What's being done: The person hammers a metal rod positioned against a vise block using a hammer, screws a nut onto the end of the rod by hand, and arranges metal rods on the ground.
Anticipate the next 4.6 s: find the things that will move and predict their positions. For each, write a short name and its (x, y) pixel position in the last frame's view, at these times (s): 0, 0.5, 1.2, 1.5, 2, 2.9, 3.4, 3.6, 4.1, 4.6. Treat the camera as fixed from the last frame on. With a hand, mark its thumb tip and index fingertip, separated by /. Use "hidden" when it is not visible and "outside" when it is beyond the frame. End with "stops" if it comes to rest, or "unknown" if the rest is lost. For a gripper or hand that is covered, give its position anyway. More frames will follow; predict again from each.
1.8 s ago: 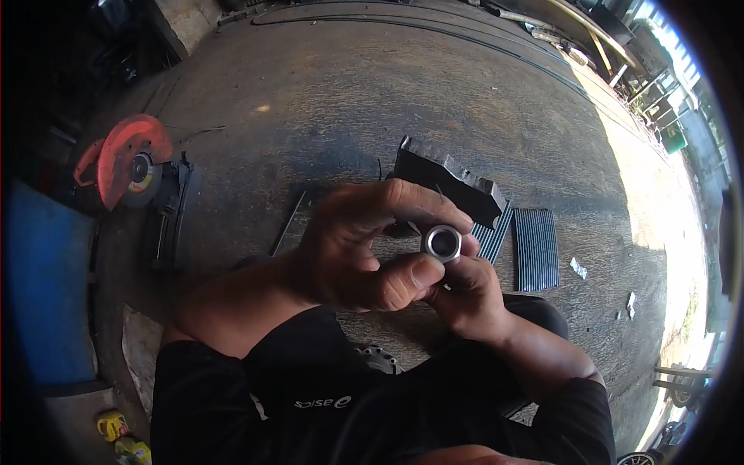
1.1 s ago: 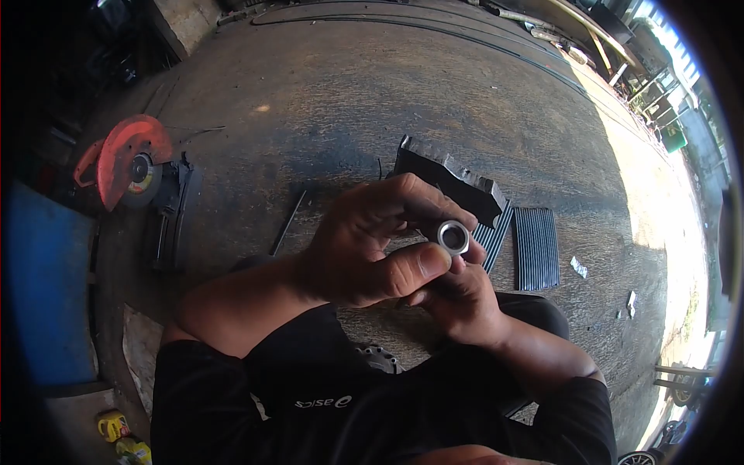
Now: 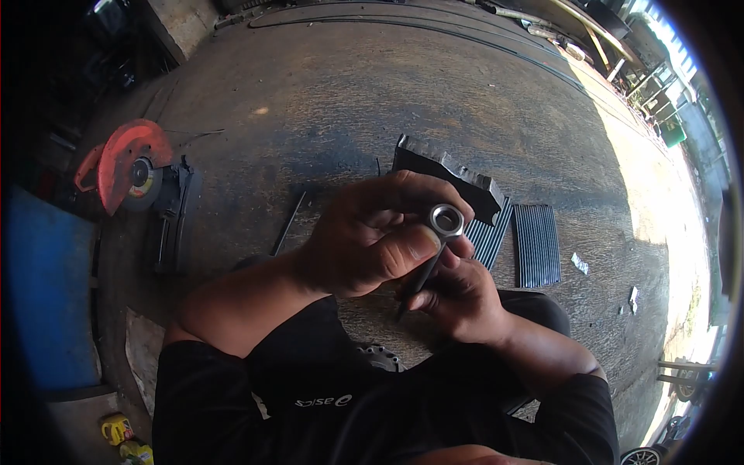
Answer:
silver hex nut: (445, 220) (405, 135) (380, 181) (334, 200) (329, 234) (335, 237) stops
dark steel rod: (423, 274) (426, 244) (400, 219) (363, 231) (359, 237) (351, 235) (381, 269) (380, 269) (393, 277) (392, 267)
ball-peen hammer: hidden hidden (415, 322) (415, 322) hidden hidden (410, 273) (428, 283) (429, 293) (441, 306)
left hand: (425, 239)/(456, 212) (393, 143)/(414, 133) (390, 192)/(387, 194) (341, 208)/(340, 208) (326, 236)/(326, 236) (352, 222)/(362, 232) (387, 253)/(387, 270) (385, 257)/(383, 274) (403, 271)/(393, 278) (408, 267)/(391, 271)
right hand: (406, 303)/(410, 281) (421, 263)/(418, 259) (390, 205)/(400, 202) (353, 224)/(362, 218) (349, 230)/(354, 226) (349, 222)/(362, 224) (424, 282)/(425, 274) (428, 289)/(432, 276) (423, 300)/(424, 285) (421, 301)/(425, 301)

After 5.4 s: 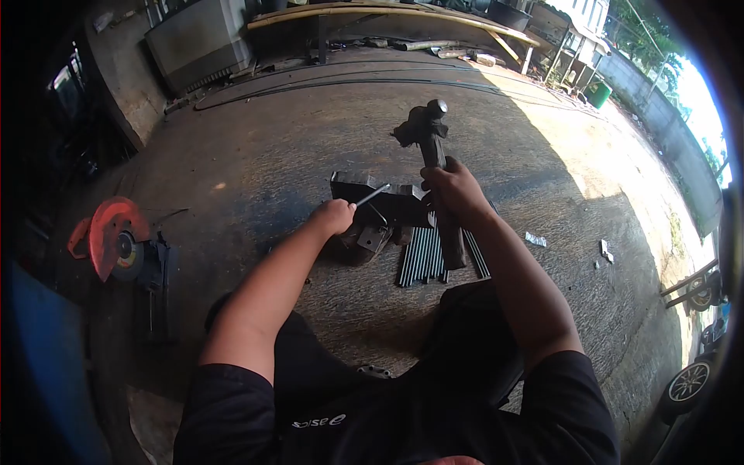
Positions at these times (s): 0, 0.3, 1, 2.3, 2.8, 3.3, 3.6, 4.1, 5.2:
dark steel rod: (335, 216) (337, 209) (338, 212) (343, 220) (344, 220) (345, 219) (352, 215) (348, 219) (348, 220)
ball-peen hammer: (439, 180) (432, 198) (425, 183) (414, 207) (416, 207) (414, 190) (416, 207) (420, 205) (433, 152)
right hand: (427, 170)/(431, 175) (421, 180)/(427, 195) (421, 163)/(423, 178) (400, 181)/(411, 207) (405, 184)/(420, 199) (405, 171)/(420, 182) (403, 184)/(412, 208) (402, 189)/(418, 207) (428, 133)/(429, 150)

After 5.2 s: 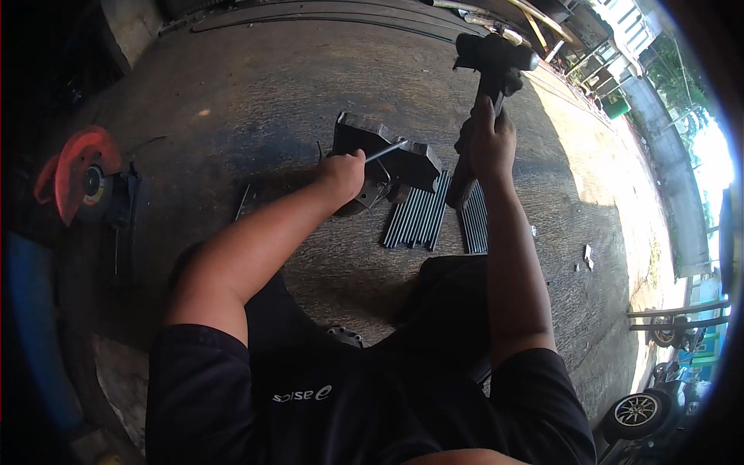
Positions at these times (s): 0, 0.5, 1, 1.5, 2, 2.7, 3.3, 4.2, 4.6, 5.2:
dark steel rod: (346, 171) (348, 168) (353, 167) (355, 172) (354, 175) (357, 175) (355, 169) (353, 167) (347, 159) (341, 157)
ball-peen hammer: (482, 122) (444, 154) (440, 177) (447, 161) (484, 111) (472, 123) (474, 129) (438, 173) (473, 124) (490, 124)
left hand: (353, 168)/(353, 163) (352, 161)/(351, 157) (354, 177)/(354, 170) (369, 180)/(359, 184) (374, 179)/(370, 191) (372, 181)/(369, 189) (376, 160)/(366, 164) (373, 162)/(362, 163) (369, 158)/(359, 157) (362, 152)/(358, 154)
right hand: (477, 98)/(469, 116) (437, 129)/(439, 148) (434, 148)/(434, 175) (433, 139)/(445, 152) (483, 90)/(470, 109) (466, 107)/(458, 124) (469, 106)/(462, 127) (424, 151)/(434, 172) (467, 107)/(460, 127) (492, 105)/(480, 125)

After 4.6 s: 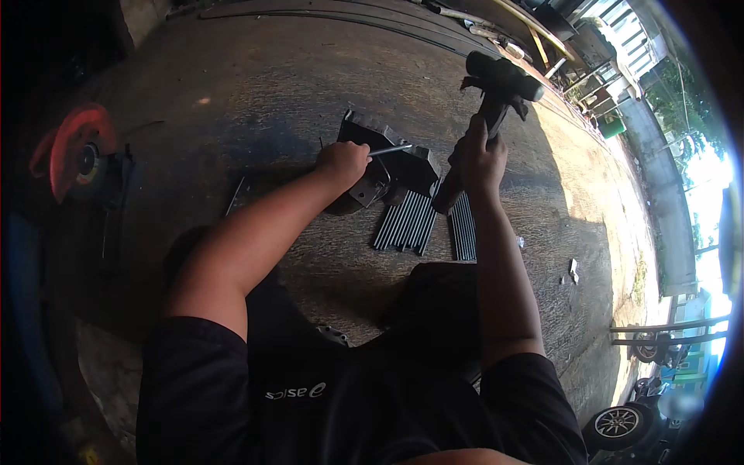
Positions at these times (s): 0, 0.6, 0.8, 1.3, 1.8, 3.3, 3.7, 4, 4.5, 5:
ball-peen hammer: (477, 134) (494, 135) (434, 182) (467, 148) (503, 133) (439, 179) (496, 124) (443, 178) (442, 173) (515, 127)
right hand: (473, 116)/(464, 135) (497, 117)/(484, 135) (427, 160)/(436, 177) (460, 126)/(461, 145) (505, 113)/(496, 133) (435, 151)/(441, 174) (502, 109)/(482, 127) (437, 151)/(443, 174) (432, 153)/(443, 169) (524, 106)/(504, 123)

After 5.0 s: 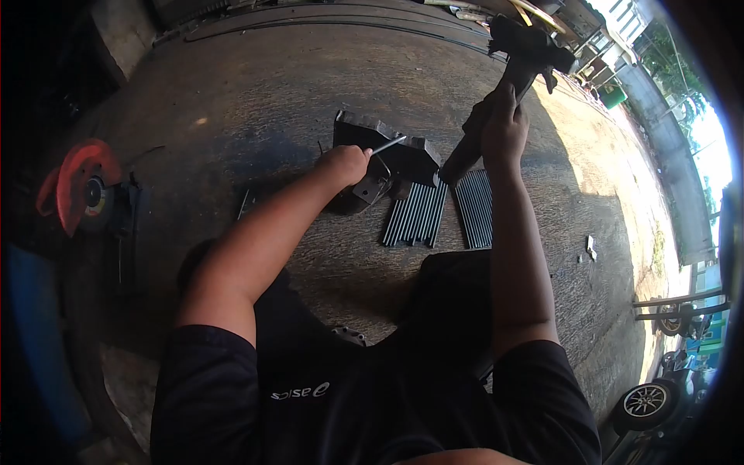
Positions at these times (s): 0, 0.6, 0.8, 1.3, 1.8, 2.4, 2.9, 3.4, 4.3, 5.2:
ball-peen hammer: (498, 105) (494, 104) (442, 162) (495, 99) (477, 113) (458, 133) (440, 168) (447, 170) (463, 132) (470, 123)
left hand: (367, 148)/(351, 164) (370, 151)/(354, 161) (371, 151)/(355, 161) (369, 151)/(353, 160) (370, 150)/(354, 159) (368, 149)/(354, 153) (368, 151)/(356, 152) stops
right hand: (503, 81)/(486, 102) (495, 84)/(477, 104) (428, 144)/(445, 160) (489, 79)/(478, 102) (476, 87)/(468, 105) (452, 105)/(447, 129) (428, 147)/(434, 171) (429, 160)/(443, 159) (459, 108)/(457, 126) (465, 118)/(463, 131)

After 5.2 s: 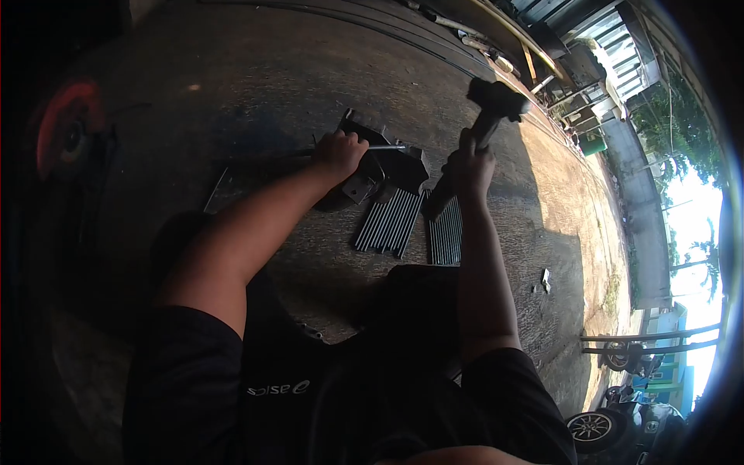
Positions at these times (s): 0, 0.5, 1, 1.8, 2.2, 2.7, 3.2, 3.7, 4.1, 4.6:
dark steel rod: (343, 149) (344, 150) (345, 154) (344, 155) (342, 163) (329, 158) (316, 143) (307, 138) (312, 144) (348, 120)
ball-peen hammer: (471, 149) (516, 132) (471, 159) (520, 125) (421, 184) (418, 182) (397, 215) (340, 231) (334, 228) (345, 222)
left hand: (355, 151)/(357, 149) (362, 151)/(357, 151) (369, 156)/(357, 157) (369, 156)/(356, 159) (359, 164)/(351, 167) (351, 160)/(334, 163) (328, 125)/(323, 147) (315, 112)/(320, 130) (322, 121)/(322, 134) (364, 112)/(349, 121)
right hand: (468, 144)/(461, 154) (510, 114)/(499, 128) (473, 137)/(464, 153) (523, 108)/(508, 118) (408, 171)/(411, 178) (415, 161)/(406, 175) (381, 195)/(376, 210) (331, 225)/(330, 237) (335, 203)/(332, 210) (344, 167)/(342, 173)

